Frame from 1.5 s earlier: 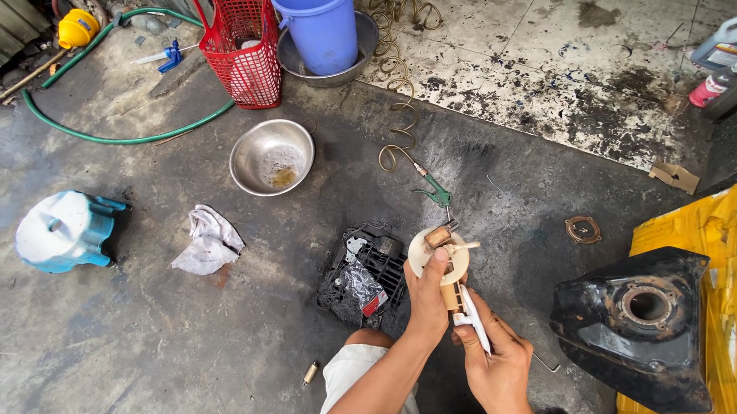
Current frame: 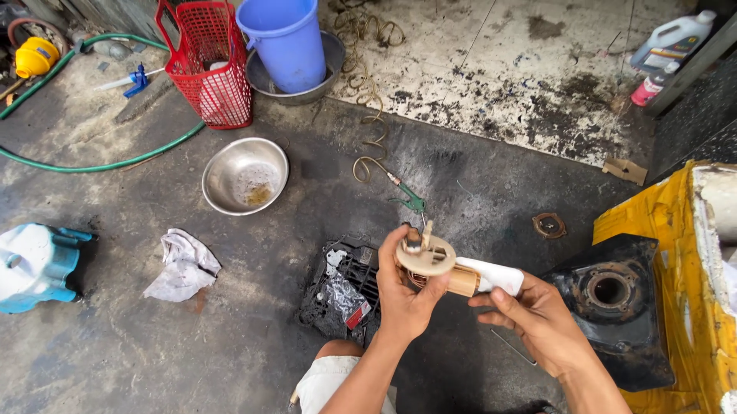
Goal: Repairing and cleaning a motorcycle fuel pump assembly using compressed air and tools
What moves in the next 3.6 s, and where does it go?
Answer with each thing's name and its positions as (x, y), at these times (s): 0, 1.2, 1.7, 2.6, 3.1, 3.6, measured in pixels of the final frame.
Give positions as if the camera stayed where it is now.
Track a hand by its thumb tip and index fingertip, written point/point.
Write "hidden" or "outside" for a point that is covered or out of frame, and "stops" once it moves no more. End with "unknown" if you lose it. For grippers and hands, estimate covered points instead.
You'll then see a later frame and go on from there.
beige fuel pump assembly with white strainer: (453, 271) (469, 259) (490, 232) (484, 226) (212, 363) (230, 286)
left hand: (447, 275)/(407, 229) (473, 310)/(435, 240) (483, 268)/(459, 220) (468, 223)/(486, 239) (198, 377)/(225, 360) (220, 298)/(234, 292)
right hand: (498, 291)/(484, 278) (486, 253)/(489, 256) (506, 256)/(518, 236) (526, 285)/(532, 258) unknown

